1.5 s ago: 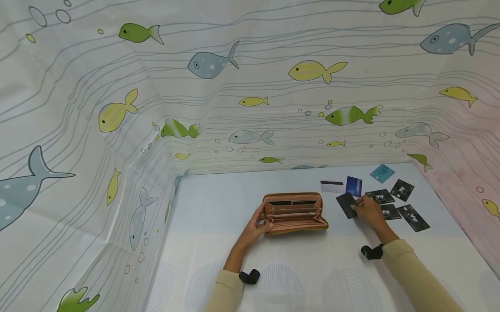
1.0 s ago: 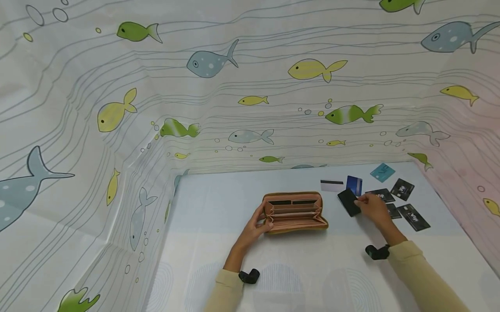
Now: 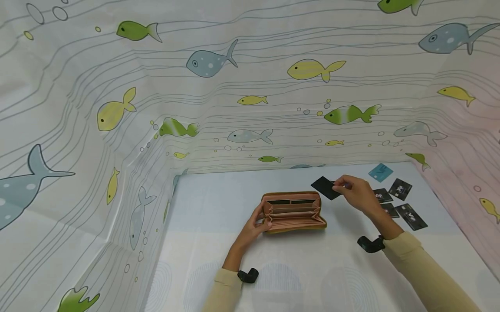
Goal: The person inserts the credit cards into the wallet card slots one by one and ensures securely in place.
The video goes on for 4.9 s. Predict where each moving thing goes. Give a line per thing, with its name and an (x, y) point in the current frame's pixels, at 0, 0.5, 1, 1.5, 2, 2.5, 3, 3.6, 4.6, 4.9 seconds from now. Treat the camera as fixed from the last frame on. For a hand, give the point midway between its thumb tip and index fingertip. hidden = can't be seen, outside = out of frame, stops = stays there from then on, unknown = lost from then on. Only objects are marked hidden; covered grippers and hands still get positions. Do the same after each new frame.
plain black card: (327, 188) (315, 187) (308, 188) (304, 192) (304, 190) (304, 192) (303, 194) stops
right hand: (331, 187) (320, 186) (313, 187) (308, 191) (308, 189) (307, 190) (306, 193) (305, 193) (304, 200) (304, 199)

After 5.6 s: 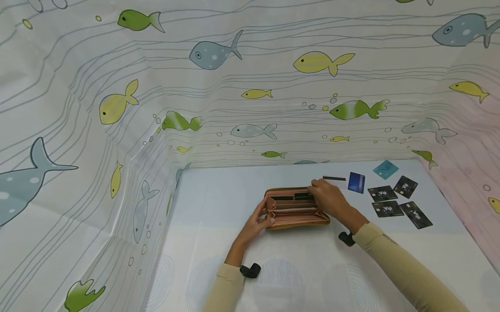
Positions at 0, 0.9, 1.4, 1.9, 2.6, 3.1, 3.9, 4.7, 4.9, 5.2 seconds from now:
right hand: (308, 194) (306, 196) (306, 197) (306, 197) (306, 194) (305, 195) (306, 197) (362, 195) (380, 199) (396, 204)

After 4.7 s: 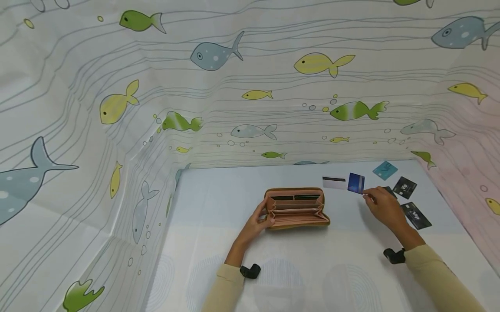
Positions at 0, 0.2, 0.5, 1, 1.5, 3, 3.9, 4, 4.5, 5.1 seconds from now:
right hand: (362, 196) (379, 199) (395, 205) (409, 210) (418, 215) (420, 225) (426, 223) (426, 222) (429, 223) (431, 221)

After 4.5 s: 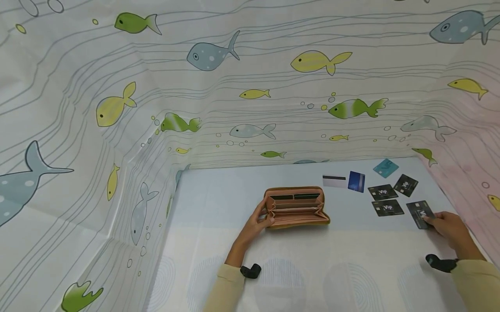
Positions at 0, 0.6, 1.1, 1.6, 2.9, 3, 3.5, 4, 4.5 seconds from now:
black VIP card: (422, 214) (424, 213) (423, 209) (409, 199) (362, 188) (359, 187) (343, 185) (331, 184) (319, 184)
right hand: (431, 222) (433, 219) (432, 213) (415, 202) (365, 190) (363, 189) (347, 186) (334, 184) (322, 186)

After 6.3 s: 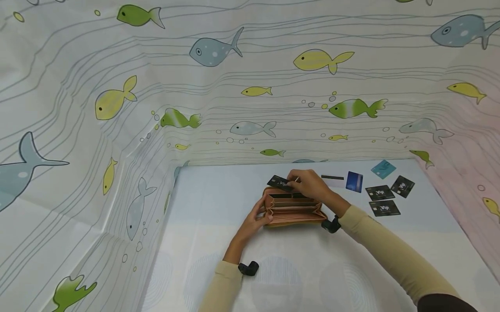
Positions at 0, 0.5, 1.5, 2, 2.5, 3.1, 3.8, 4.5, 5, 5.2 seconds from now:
right hand: (283, 184) (280, 186) (274, 188) (282, 190) (281, 188) (279, 186) stops

